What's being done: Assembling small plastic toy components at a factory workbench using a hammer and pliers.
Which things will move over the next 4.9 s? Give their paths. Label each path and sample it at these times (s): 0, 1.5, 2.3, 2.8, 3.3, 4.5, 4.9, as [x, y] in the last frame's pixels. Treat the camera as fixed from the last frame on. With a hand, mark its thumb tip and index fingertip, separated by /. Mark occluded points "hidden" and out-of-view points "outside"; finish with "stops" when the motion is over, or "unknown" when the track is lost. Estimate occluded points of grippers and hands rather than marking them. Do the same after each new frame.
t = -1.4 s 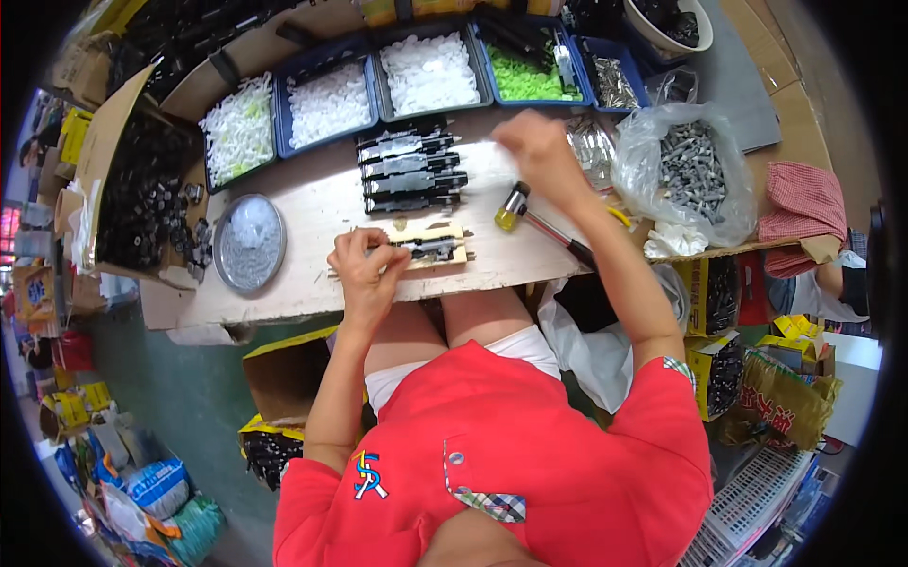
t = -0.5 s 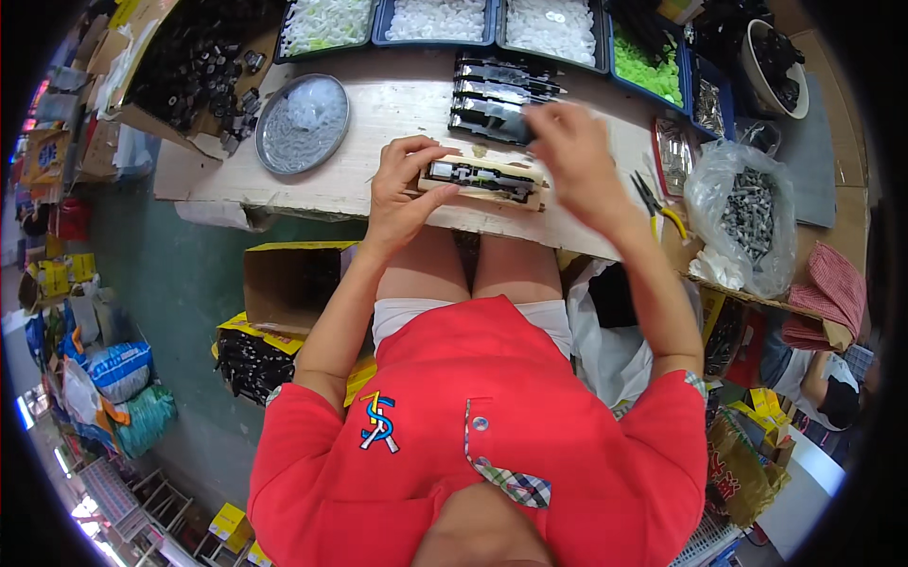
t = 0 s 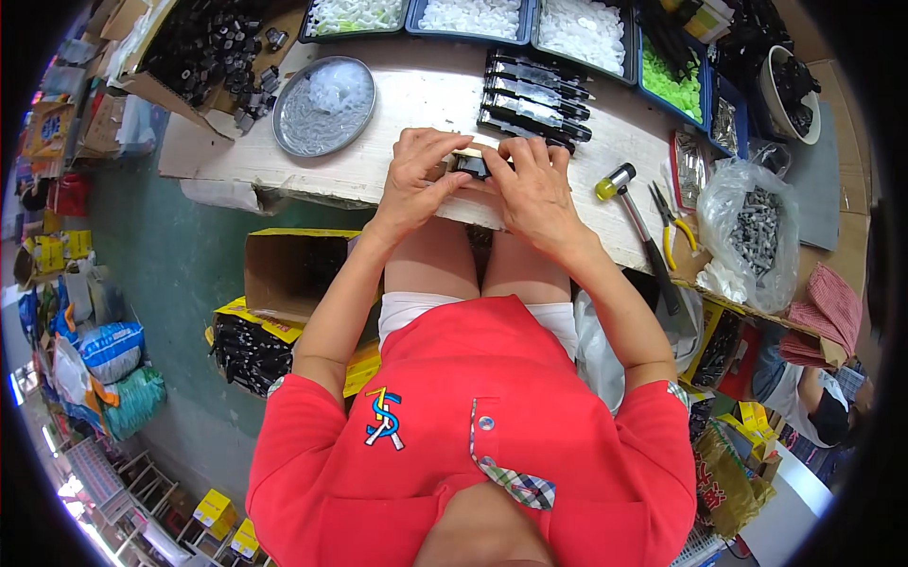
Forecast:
yellow-faced hammer: [640, 225] [589, 214] [571, 170] [551, 173] [599, 156] [642, 230] [642, 230]
black toy cover shell: [482, 164] [524, 177] [504, 172] [504, 172] [504, 172] hidden hidden
black toy chassis: hidden hidden hidden hidden hidden outside [488, 133]
left hand: [465, 180]/[470, 141] [467, 172]/[507, 178] [465, 176]/[494, 126] [494, 223]/[518, 195] [483, 192]/[509, 173] [270, 94]/[267, 83] [266, 106]/[252, 97]
right hand: [504, 181]/[492, 157] [575, 208]/[583, 204] [546, 177]/[549, 173] [526, 160]/[529, 151] [585, 150]/[582, 143] outside [541, 150]/[502, 120]

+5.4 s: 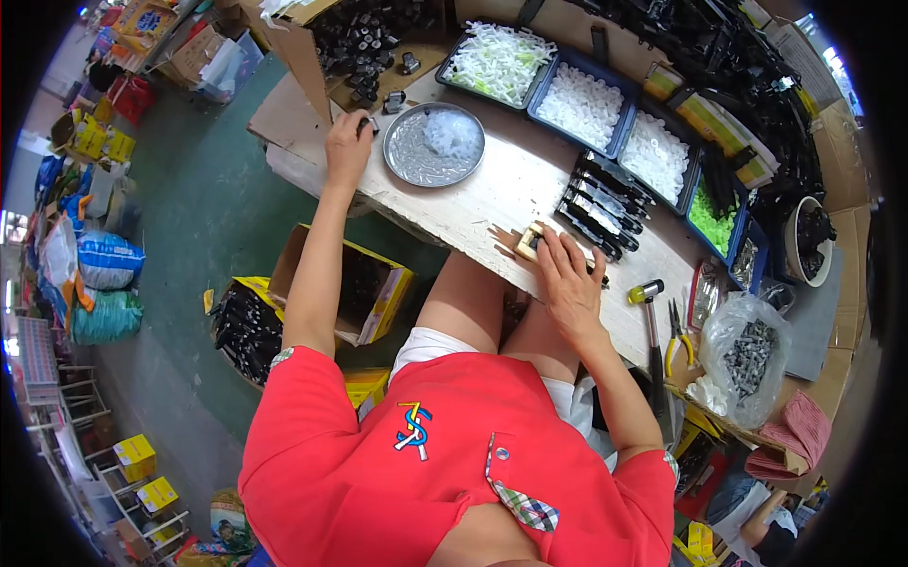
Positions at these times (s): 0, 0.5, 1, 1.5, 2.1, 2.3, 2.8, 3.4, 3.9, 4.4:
black toy chassis: [562, 258] [561, 259] [560, 253] [572, 260] [585, 268] stops
small black and silver block: [366, 125] [355, 159] [520, 226] [530, 236] [535, 243] stops
small white plastic gear: hidden hidden hidden hidden hidden hidden [576, 80] [575, 259] [570, 262] [564, 252]
thin metal pin: hidden hidden hidden hidden hidden hidden hidden [593, 254] [579, 262] [567, 253]
left hand: [370, 128]/[365, 118] [358, 161]/[353, 149] [510, 234]/[518, 218] [534, 236]/[531, 230] [566, 128]/[562, 118] [564, 111]/[560, 97] [574, 89]/[574, 84] [565, 256]/[576, 249] [564, 266]/[573, 246] [558, 255]/[569, 241]
right hand: [552, 273]/[546, 245] [547, 271]/[540, 242] [579, 274]/[580, 257] [581, 280]/[585, 265] [696, 300]/[698, 295] [699, 297]/[701, 294] [704, 298]/[705, 293] [603, 255]/[599, 251] [582, 259]/[582, 256] [569, 259]/[576, 254]

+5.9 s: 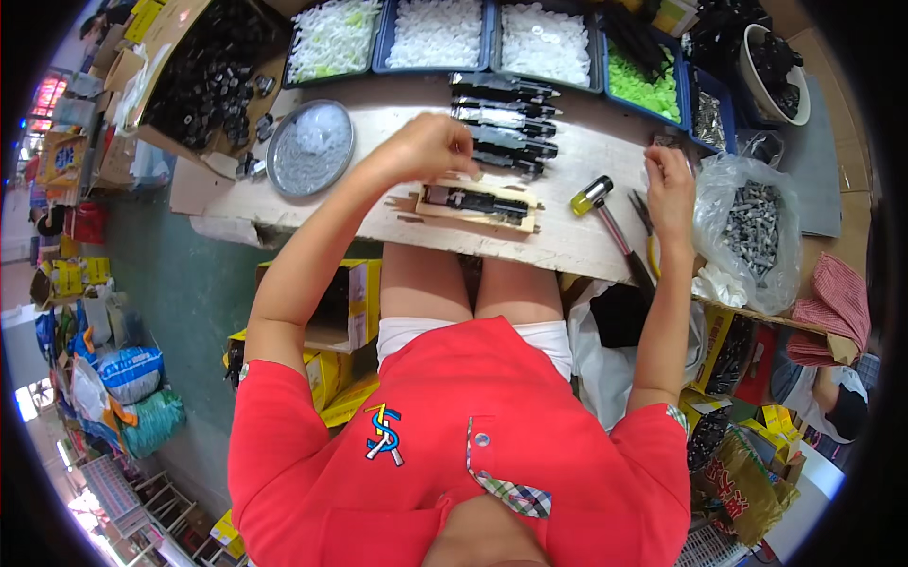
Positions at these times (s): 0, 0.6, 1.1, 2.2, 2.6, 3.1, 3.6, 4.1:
small white plastic gear: hidden hidden [530, 31] [483, 209] [481, 191] hidden hidden hidden
left hand: [473, 162]/[463, 154] [516, 46]/[523, 46] [531, 38]/[533, 34] [473, 209]/[477, 202] [466, 196]/[470, 186] [467, 211]/[470, 188] [512, 180]/[514, 164] [616, 79]/[617, 82]
right hand: [649, 162]/[648, 155] [674, 171]/[670, 165] [672, 175]/[673, 170] [505, 206]/[490, 194] [494, 203]/[494, 195] [489, 211]/[484, 204] [575, 189]/[571, 179] [679, 164]/[676, 159]

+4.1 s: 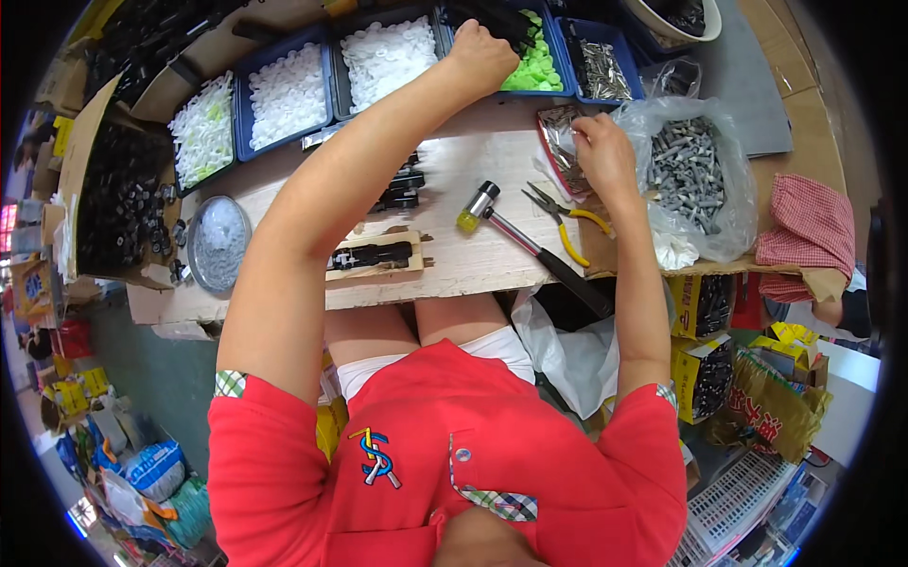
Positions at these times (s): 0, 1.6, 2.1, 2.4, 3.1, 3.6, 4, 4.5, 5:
small green plastic gear: hidden [347, 274] [343, 276] [339, 275] [351, 255] [361, 253] hidden hidden hidden
thin metal pin: hidden [360, 258] [350, 261] [345, 268] [356, 249] hidden hidden hidden hidden
left hand: [483, 69]/[486, 70] [339, 276]/[343, 265] [338, 279]/[335, 270] [334, 278]/[334, 267] [330, 263]/[328, 258] [361, 262]/[357, 258] [361, 262]/[358, 256] [366, 259]/[362, 246] [367, 254]/[366, 238]
right hand: [577, 133]/[574, 128] [371, 243]/[373, 245] [357, 250]/[358, 252] [348, 259]/[346, 263] [367, 260]/[366, 256] [377, 253]/[377, 248] [376, 258]/[372, 251] [575, 160]/[575, 147] [669, 147]/[666, 126]

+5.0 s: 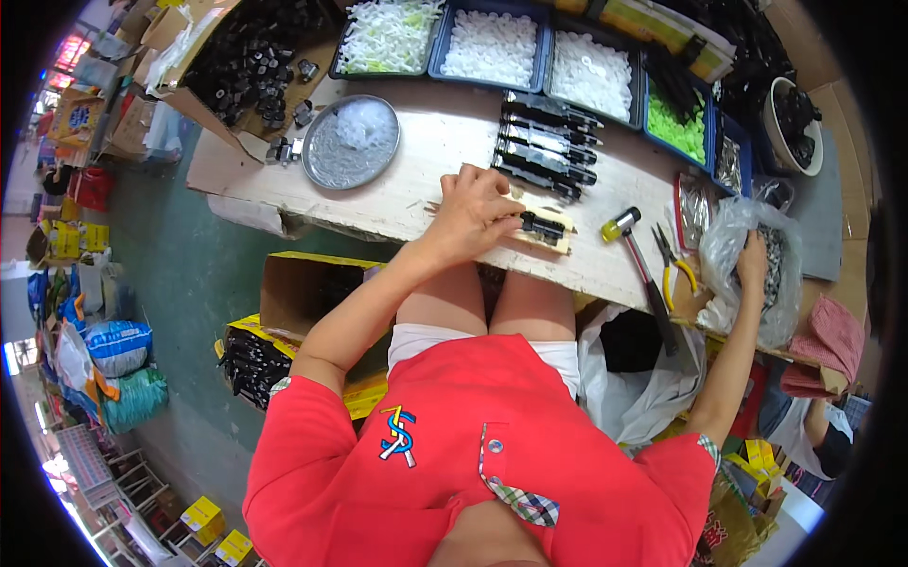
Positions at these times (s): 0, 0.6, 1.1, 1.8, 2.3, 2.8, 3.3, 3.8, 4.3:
white plastic piston rod: hidden hidden [367, 37] [362, 115] [426, 146] [493, 187] [496, 198] [538, 213] [515, 214]
small gray plastic cylinder: hidden hidden hidden [744, 236] [590, 212] [527, 201] [515, 208] [559, 221] [538, 220]
left hand: [509, 218]/[517, 203] [387, 22]/[385, 9] [367, 43]/[370, 38] [370, 128]/[375, 128] [410, 144]/[415, 137] [476, 182]/[481, 176] [486, 187]/[491, 180] [504, 214]/[507, 194] [509, 223]/[515, 202]
right hand: [746, 242]/[750, 224] [746, 240]/[750, 231] [746, 258]/[749, 249] [740, 240]/[748, 229] [602, 221]/[607, 203] [534, 218]/[544, 198] [535, 226]/[534, 216] [571, 232]/[573, 217] [554, 231]/[557, 219]

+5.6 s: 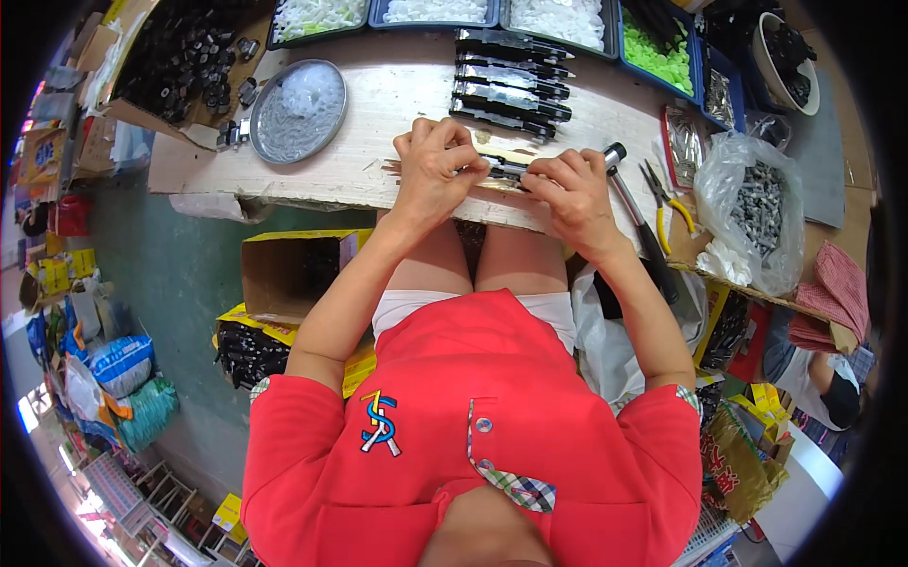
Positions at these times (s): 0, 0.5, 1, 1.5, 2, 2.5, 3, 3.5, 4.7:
yellow-faced hammer: [633, 208] [633, 208] [633, 208] [633, 208] [633, 208] [633, 208] [614, 202] [575, 210] [554, 167]
black toy cover shell: hidden hidden [663, 12] [508, 112] [457, 157] [484, 165] [499, 165] [497, 167] [486, 162]
left hand: [482, 174]/[480, 168] [474, 179]/[472, 173] [473, 182]/[472, 174] [435, 157]/[435, 134] [438, 172]/[440, 140] [437, 171]/[462, 149] [436, 164]/[484, 165] [441, 162]/[488, 165] [440, 165]/[459, 129]
right hand: [543, 190]/[533, 181] [598, 93]/[591, 79] [664, 13]/[659, 7] [535, 142]/[540, 113] [472, 172]/[473, 152] [538, 163]/[540, 135] [607, 195]/[609, 178] [555, 190]/[560, 182] [518, 139]/[522, 139]

